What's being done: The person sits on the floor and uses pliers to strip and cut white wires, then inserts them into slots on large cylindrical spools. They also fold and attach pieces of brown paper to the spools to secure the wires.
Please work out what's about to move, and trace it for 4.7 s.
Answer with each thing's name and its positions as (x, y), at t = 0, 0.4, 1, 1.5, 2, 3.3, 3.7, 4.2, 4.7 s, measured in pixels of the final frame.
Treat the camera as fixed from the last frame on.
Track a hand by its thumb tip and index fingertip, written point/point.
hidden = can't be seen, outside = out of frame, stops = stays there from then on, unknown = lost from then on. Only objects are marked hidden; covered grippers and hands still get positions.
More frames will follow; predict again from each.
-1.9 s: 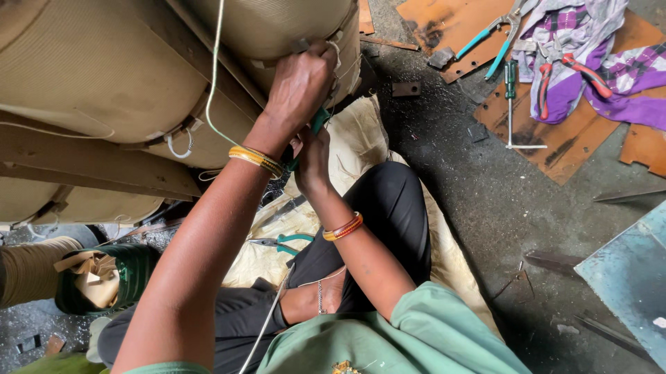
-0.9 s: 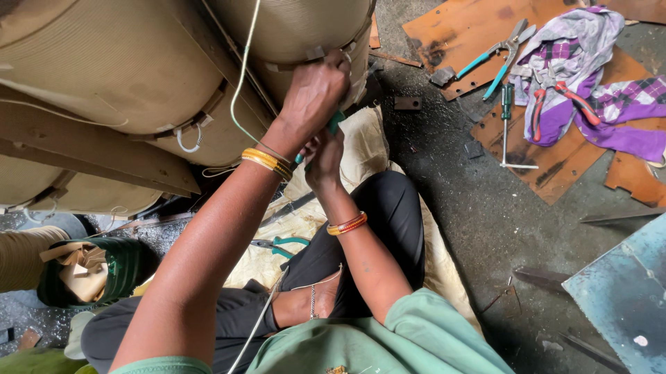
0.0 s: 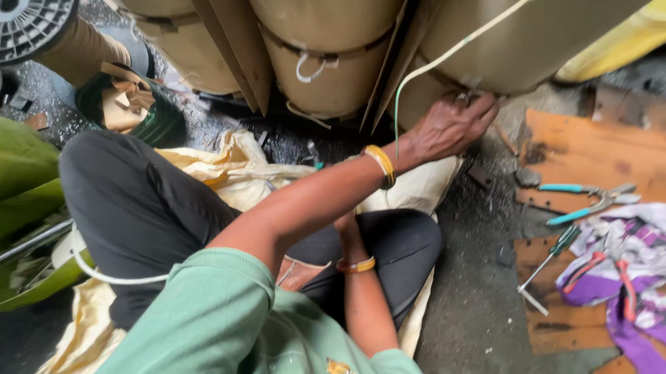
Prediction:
folded bundle of brown paper: (123, 109) (123, 109) (123, 109) (149, 113) (125, 108) (65, 103) outside outside (58, 165)
left hand: (476, 122)/(486, 109) (453, 153)/(478, 134) (112, 119)/(115, 110) (145, 114)/(147, 114) (125, 110)/(133, 110) (57, 91)/(57, 82) outside (25, 139)/outside (76, 166)/(76, 154)
right hand: (322, 180)/(328, 172) (323, 191)/(330, 177) (218, 143)/(210, 129) (160, 107)/(148, 96) (154, 100)/(143, 94) (139, 98)/(141, 94) (148, 101)/(137, 92) (92, 127)/(86, 96) (190, 189)/(195, 150)

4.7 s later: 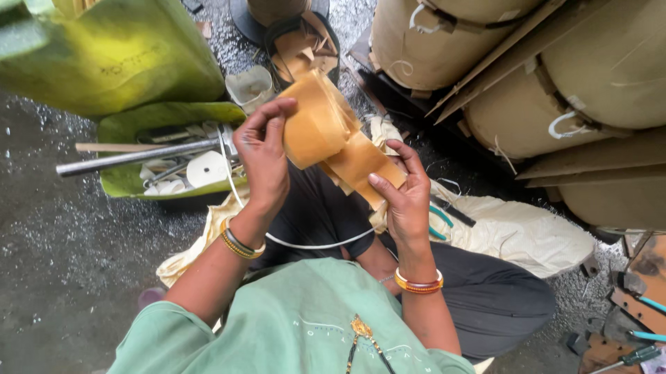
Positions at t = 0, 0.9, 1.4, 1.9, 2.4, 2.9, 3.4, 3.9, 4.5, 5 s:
folded bundle of brown paper: (325, 130) (290, 137) (293, 140) (284, 151) (277, 162) (210, 156) (207, 148) stops
brown paper strip: hidden hidden hidden hidden hidden (267, 158) (238, 169) (309, 141) (337, 158) (323, 163)
left hand: (281, 113)/(287, 102) (262, 143)/(273, 127) (275, 144)/(280, 128) (270, 140)/(264, 120) (247, 143)/(243, 123) (178, 131)/(162, 114) (207, 170)/(181, 129) (225, 150)/(226, 139) (288, 156)/(280, 143) (277, 150)/(259, 147)
right hand: (368, 177)/(385, 142) (294, 174)/(299, 143) (286, 178)/(306, 145) (314, 197)/(303, 197) (343, 207)/(334, 205) (355, 185)/(351, 187) (297, 154)/(294, 150) (381, 129)/(390, 123) (395, 160)/(395, 160) (389, 165)/(388, 160)

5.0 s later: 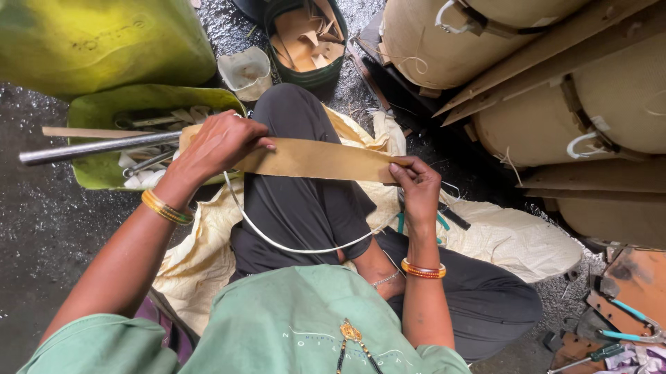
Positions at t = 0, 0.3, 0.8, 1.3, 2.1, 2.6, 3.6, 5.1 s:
brown paper strip: (323, 160) (332, 158) (358, 165) (332, 166) (316, 174) (300, 156) (280, 172) (386, 152)
small translucent plastic cup: (246, 73) (246, 73) (246, 73) (246, 73) (246, 73) (246, 73) (263, 88) (430, 154)
left hand: (275, 145)/(254, 141) (273, 130)/(258, 133) (322, 167)/(326, 111) (272, 150)/(283, 145) (271, 166)/(274, 163) (252, 186)/(258, 177) (240, 190)/(246, 186) (386, 140)/(388, 136)
right hand: (391, 165)/(390, 160) (400, 167)/(400, 170) (415, 182)/(415, 186) (391, 180)/(389, 175) (358, 176)/(360, 171) (329, 92)/(327, 74) (272, 108)/(266, 106) (419, 173)/(423, 154)

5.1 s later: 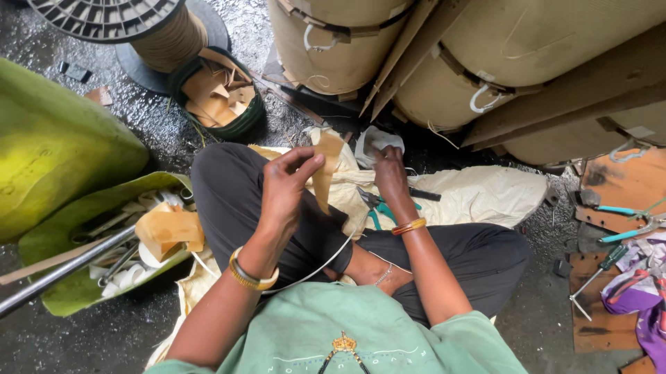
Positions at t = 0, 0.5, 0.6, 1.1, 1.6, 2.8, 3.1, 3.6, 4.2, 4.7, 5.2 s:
brown paper strip: (326, 168) (340, 187) (337, 191) (333, 179) (349, 142) (291, 129) (317, 115) (325, 75) (348, 127) (348, 74) outside
left hand: (320, 158)/(322, 153) (341, 154)/(346, 139) (338, 156)/(343, 142) (331, 153)/(331, 132) (319, 71)/(322, 42) (317, 49)/(313, 30) (314, 42)/(314, 29) (314, 84)/(322, 65) (314, 62)/(313, 47) (328, 77)/(330, 42) (335, 53)/(313, 38)
right hand: (376, 166)/(372, 148) (375, 178)/(365, 163) (372, 175)/(356, 163) (358, 158)/(363, 141) (352, 108)/(347, 107) (320, 66)/(308, 47) (310, 77)/(302, 60) (327, 67)/(316, 69) (336, 95)/(331, 96) (350, 72)/(354, 85) (350, 68)/(340, 45)

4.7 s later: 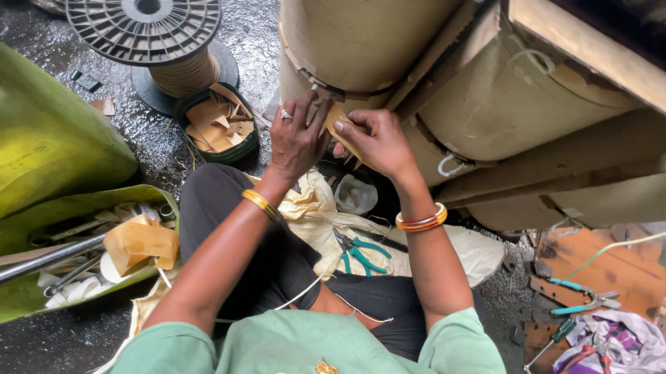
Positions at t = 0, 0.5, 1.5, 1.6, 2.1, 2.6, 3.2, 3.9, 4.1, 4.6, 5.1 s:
brown paper strip: (339, 127) (343, 61) (347, 86) (343, 91) (321, 157) (333, 100) (326, 113) (363, 91) (358, 92) (318, 115) (301, 147)
left hand: (321, 126)/(327, 99) (331, 108)/(313, 93) (325, 121)/(314, 114) (324, 127)/(315, 120) (327, 135)/(313, 152) (307, 110)/(311, 115) (325, 91)/(326, 92) (326, 88)/(328, 90) (322, 108)/(325, 95) (322, 123)/(309, 114) (313, 125)/(306, 132)
right hand: (341, 125)/(344, 137) (342, 122)/(335, 102) (330, 112)/(328, 101) (332, 113)/(330, 102) (343, 121)/(329, 107) (334, 111)/(329, 99) (330, 113)/(339, 98) (328, 107)/(328, 93) (328, 107)/(321, 96) (324, 105)/(325, 100) (335, 122)/(326, 105)

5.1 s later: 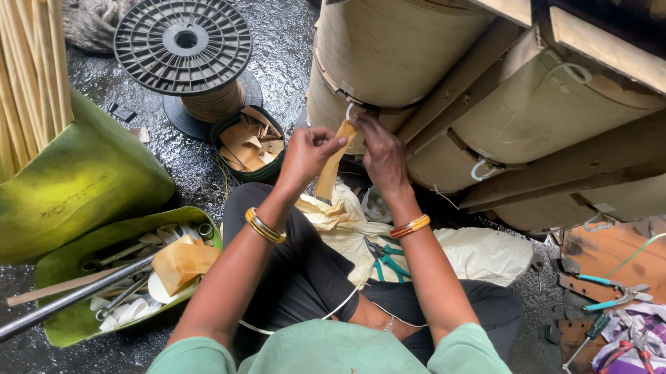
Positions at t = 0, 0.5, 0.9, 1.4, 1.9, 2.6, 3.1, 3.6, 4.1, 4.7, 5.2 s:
brown paper strip: (333, 161) (336, 132) (389, 113) (386, 109) (353, 109) (349, 118) (345, 116) (373, 93) (383, 108) (343, 120) (331, 124)
left hand: (343, 140)/(336, 147) (335, 121)/(339, 111) (348, 108)/(346, 113) (346, 114)/(346, 107) (343, 124)/(340, 123) (344, 128)/(344, 119) (344, 107)/(334, 119) (343, 112)/(344, 112) (346, 111)/(342, 111) (340, 120)/(334, 119) (330, 108)/(334, 108)
right hand: (365, 135)/(356, 120) (358, 117)/(358, 110) (354, 129)/(364, 118) (351, 120)/(360, 99) (349, 118)/(353, 104) (352, 118)/(356, 105) (354, 135)/(352, 119) (354, 116)/(354, 118) (350, 130)/(357, 116) (347, 116)/(353, 107) (348, 129)/(354, 112)

